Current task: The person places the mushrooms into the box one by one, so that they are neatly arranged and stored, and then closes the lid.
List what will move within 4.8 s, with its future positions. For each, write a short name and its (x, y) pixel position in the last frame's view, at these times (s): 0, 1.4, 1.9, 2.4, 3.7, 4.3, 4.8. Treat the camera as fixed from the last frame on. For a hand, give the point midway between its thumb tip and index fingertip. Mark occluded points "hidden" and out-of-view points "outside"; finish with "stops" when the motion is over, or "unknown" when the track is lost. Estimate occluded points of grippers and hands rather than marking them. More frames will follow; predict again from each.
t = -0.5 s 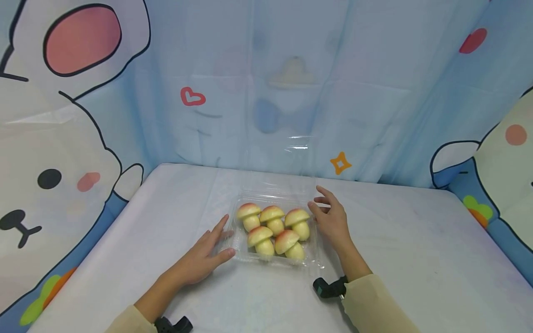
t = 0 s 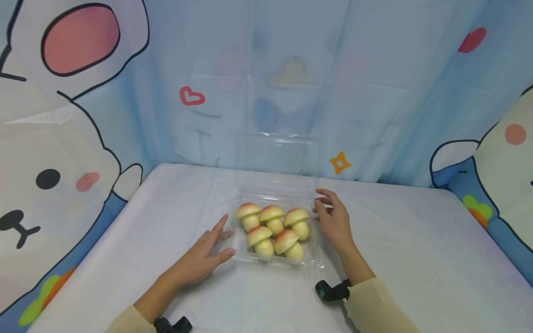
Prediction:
clear plastic clamshell box lid: (277, 166) (273, 216) (273, 224) stops
right hand: (330, 194) (332, 210) (330, 226) (333, 236) stops

